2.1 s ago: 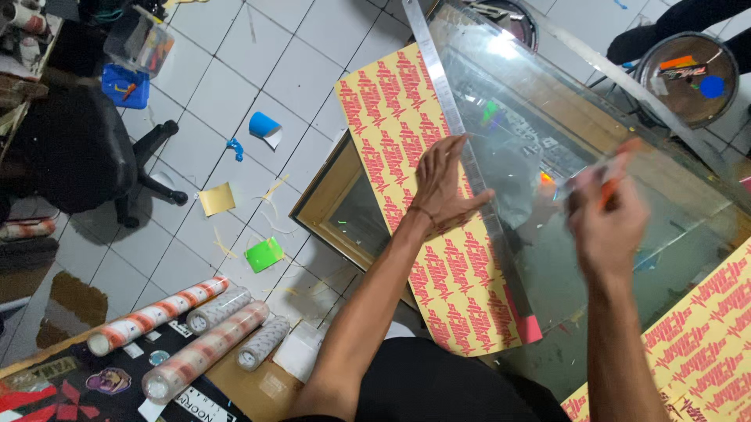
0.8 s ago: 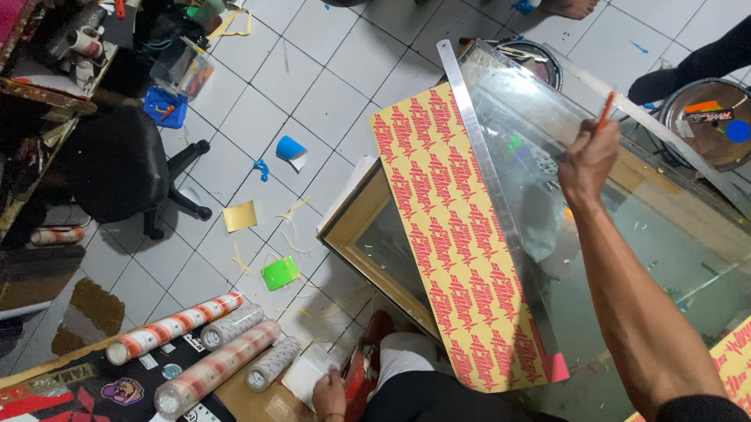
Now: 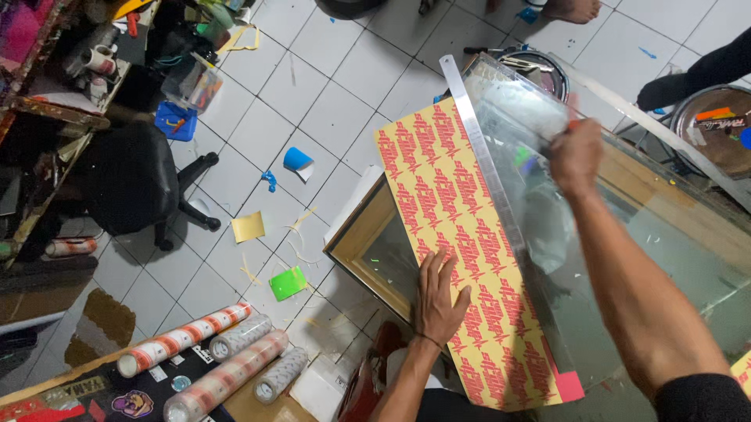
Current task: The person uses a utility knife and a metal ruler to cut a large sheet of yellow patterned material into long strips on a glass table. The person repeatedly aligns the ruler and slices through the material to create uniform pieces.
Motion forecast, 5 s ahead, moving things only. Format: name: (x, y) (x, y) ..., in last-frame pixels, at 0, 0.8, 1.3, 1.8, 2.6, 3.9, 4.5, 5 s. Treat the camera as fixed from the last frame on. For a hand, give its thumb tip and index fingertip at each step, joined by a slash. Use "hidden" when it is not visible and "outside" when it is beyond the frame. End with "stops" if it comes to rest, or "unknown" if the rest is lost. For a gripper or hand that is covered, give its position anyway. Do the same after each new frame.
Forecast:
yellow sheet strip with red print: (467, 254) (461, 269) (456, 274) (459, 257) (466, 248) (461, 239) (461, 233) (466, 241)
long metal ruler: (502, 213) (502, 213) (502, 213) (502, 213) (514, 223) (516, 219) (525, 250) (532, 261)
orange utility knife: (573, 115) (551, 121) (610, 113) (630, 393) (618, 377) (524, 233) (522, 228) (522, 226)
left hand: (468, 290)/(456, 261) (461, 303)/(453, 275) (456, 311)/(447, 283) (454, 295)/(446, 267) (516, 266)/(503, 209) (512, 265)/(508, 204) (508, 308)/(514, 263) (523, 316)/(523, 266)
right hand: (565, 138)/(575, 133) (518, 140)/(546, 135) (570, 122)/(597, 124) (612, 400)/(625, 409) (609, 382)/(607, 376) (534, 254)/(523, 234) (536, 242)/(523, 235) (535, 243)/(524, 238)

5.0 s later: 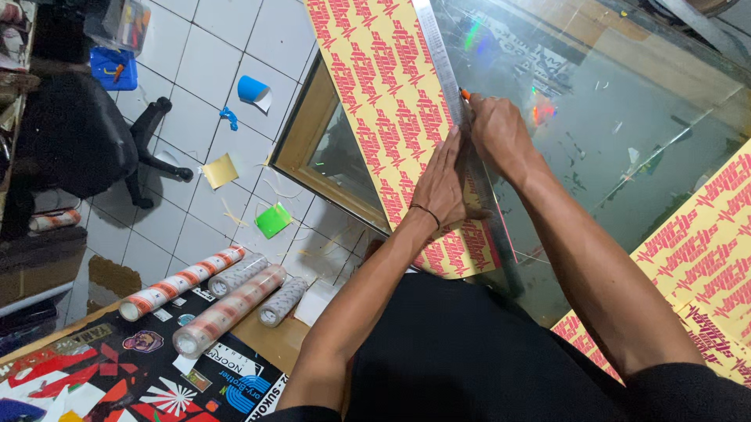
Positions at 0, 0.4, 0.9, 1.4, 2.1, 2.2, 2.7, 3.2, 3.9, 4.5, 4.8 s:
yellow sheet strip with red print: (397, 115) (397, 116) (401, 123) (394, 120) (398, 114) (398, 114) (402, 122) (401, 126) (404, 134) stops
long metal ruler: (459, 117) (459, 119) (456, 120) (459, 133) (456, 131) (457, 131) (454, 140) (454, 162) (452, 174) stops
orange utility knife: (467, 97) (467, 97) (471, 122) (521, 268) (519, 221) (522, 215) (567, 201) (610, 205) (466, 299) (565, 269) (517, 297)
thin yellow offcut sliver: hidden hidden hidden (487, 199) (487, 199) (487, 199) (520, 174) (516, 199) (508, 245) hidden hidden
left hand: (469, 188)/(464, 136) (463, 195)/(462, 139) (459, 177)/(467, 137) (492, 219)/(466, 135) (479, 228)/(474, 145) (479, 226)/(476, 143) (475, 230)/(483, 146) (498, 199)/(466, 143) (368, 275)/(371, 246) (283, 310)/(276, 313) (343, 272)/(346, 262)
right hand: (481, 113)/(471, 111) (477, 111)/(472, 113) (475, 144)/(473, 133) (530, 306)/(522, 265) (490, 233)/(522, 225) (497, 227)/(521, 221) (555, 203)/(567, 201) (591, 198)/(583, 207) (451, 306)/(443, 289) (543, 286)/(562, 268) (513, 306)/(507, 302)

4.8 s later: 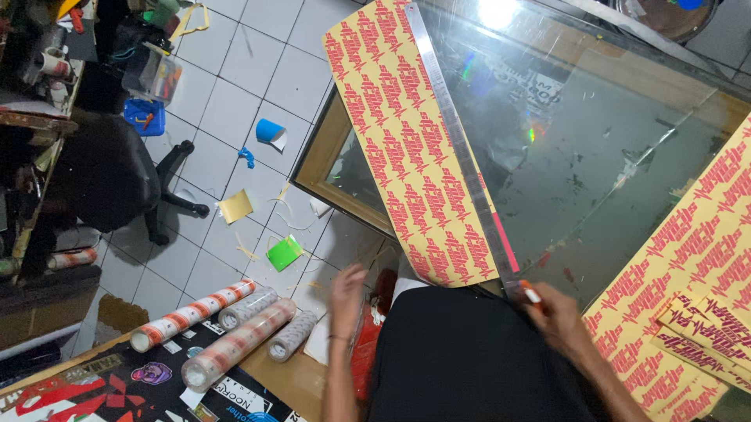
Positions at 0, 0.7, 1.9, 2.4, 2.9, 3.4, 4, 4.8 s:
yellow sheet strip with red print: (413, 144) (413, 144) (413, 144) (413, 144) (413, 144) (425, 148) (399, 125) (464, 186)
long metal ruler: (462, 150) (462, 150) (460, 143) (462, 144) (464, 145) (478, 146) (544, 86) (464, 98)
orange utility knife: (530, 294) (477, 263) (519, 249) (522, 249) (525, 247) (544, 247) (589, 247) (534, 201)
left hand: (359, 277)/(361, 268) (367, 286)/(358, 273) (331, 326)/(337, 335) (335, 329)/(333, 334) (328, 311)/(319, 297) (439, 213)/(402, 188) (409, 162)/(367, 127) (449, 128)/(437, 111)
right hand: (527, 304)/(521, 299) (448, 282)/(454, 265) (501, 267)/(521, 260) (504, 268)/(521, 261) (509, 267)/(523, 254) (525, 260)/(538, 245) (559, 246)/(576, 234) (518, 216)/(528, 192)

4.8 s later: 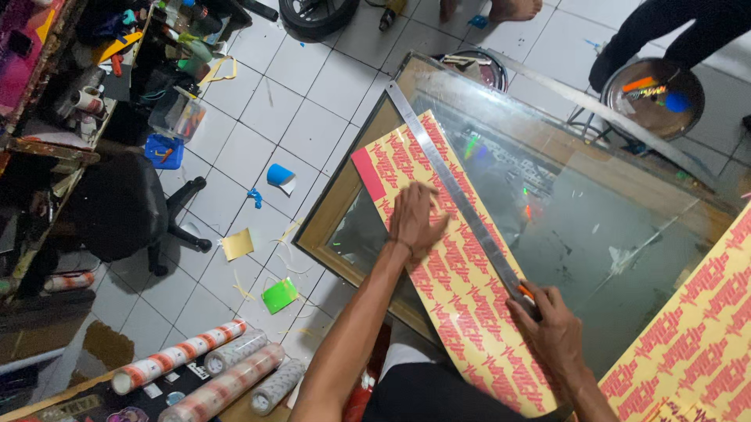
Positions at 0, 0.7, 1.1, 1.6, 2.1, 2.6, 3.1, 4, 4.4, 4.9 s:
long metal ruler: (461, 197) (472, 190) (471, 189) (472, 186) (469, 187) (469, 186) (484, 204) (471, 191) (475, 197) (476, 197)
orange utility knife: (527, 292) (537, 289) (537, 288) (536, 289) (532, 292) (542, 279) (447, 114) (468, 171) (507, 235) (506, 232)
left hand: (448, 213)/(437, 197) (456, 164)/(437, 126) (457, 163)/(438, 125) (470, 190)/(436, 124) (469, 194)/(439, 124) (469, 191)/(438, 122) (444, 156)/(441, 127) (469, 195)/(438, 123) (470, 195)/(439, 126) (504, 256)/(472, 193)
right hand: (511, 306)/(521, 282) (525, 302)/(532, 277) (526, 301)/(531, 277) (523, 297)/(529, 278) (525, 303)/(529, 282) (528, 287)/(532, 273) (456, 128)/(448, 118) (473, 189)/(476, 184) (520, 256)/(513, 242) (513, 251)/(511, 235)

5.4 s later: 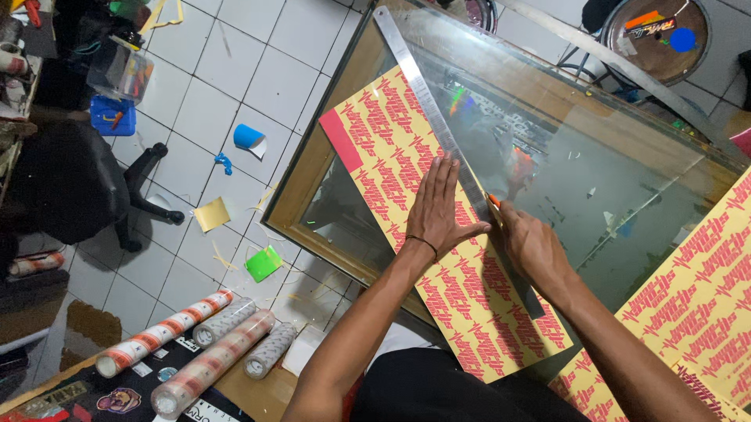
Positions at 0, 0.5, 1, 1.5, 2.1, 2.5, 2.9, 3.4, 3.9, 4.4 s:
yellow sheet strip with red print: (442, 225) (425, 225) (413, 200) (412, 199) (397, 192) (397, 193) (396, 192) (392, 191) (401, 193) (401, 215)
long metal ruler: (460, 164) (432, 166) (424, 144) (425, 147) (442, 173) (444, 176) (445, 179) (458, 199) (462, 208) (449, 227)
orange utility knife: (495, 203) (495, 202) (460, 180) (458, 182) (459, 178) (458, 179) (457, 183) (531, 307) (560, 337) (543, 264)
left hand: (489, 229)/(456, 162) (470, 228)/(428, 163) (458, 208)/(435, 139) (456, 206)/(423, 135) (505, 284)/(461, 208) (506, 284)/(461, 206) (504, 282)/(463, 208) (502, 281)/(460, 207) (505, 280)/(459, 207) (483, 307)/(449, 224)
right hand: (504, 224)/(499, 215) (498, 223)/(498, 207) (467, 200)/(460, 185) (467, 201)/(463, 189) (473, 194)/(468, 196) (473, 193)/(466, 192) (468, 201)/(464, 194) (544, 338)/(535, 310) (574, 377)/(569, 341) (517, 278)/(540, 277)

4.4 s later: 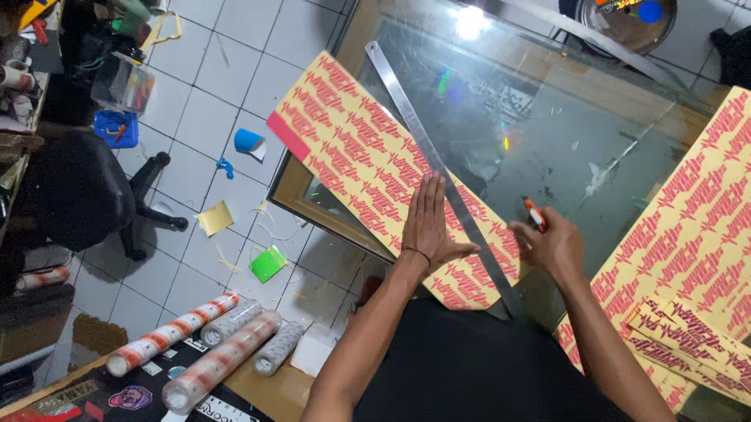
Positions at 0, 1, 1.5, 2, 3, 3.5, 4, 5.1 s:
yellow sheet strip with red print: (399, 185) (401, 192) (401, 192) (401, 192) (355, 169) (409, 172) (420, 181) (420, 181)
long metal ruler: (444, 182) (439, 162) (434, 164) (439, 168) (577, 124) (477, 130) (467, 117) (485, 134)
orange utility knife: (535, 213) (505, 238) (504, 234) (506, 235) (595, 266) (522, 240) (496, 224) (508, 242)
left hand: (482, 254)/(444, 180) (252, 342)/(253, 330) (322, 347)/(312, 347) (327, 339)/(295, 353) (367, 200)/(333, 188) (388, 209)/(401, 170) (300, 262)/(273, 270) (370, 195)/(324, 176)
right hand: (512, 229)/(533, 226) (489, 259)/(510, 248) (495, 256)/(508, 245) (495, 258)/(508, 236) (565, 264)/(581, 253) (501, 246)/(514, 228) (487, 231)/(504, 213) (497, 243)/(514, 230)

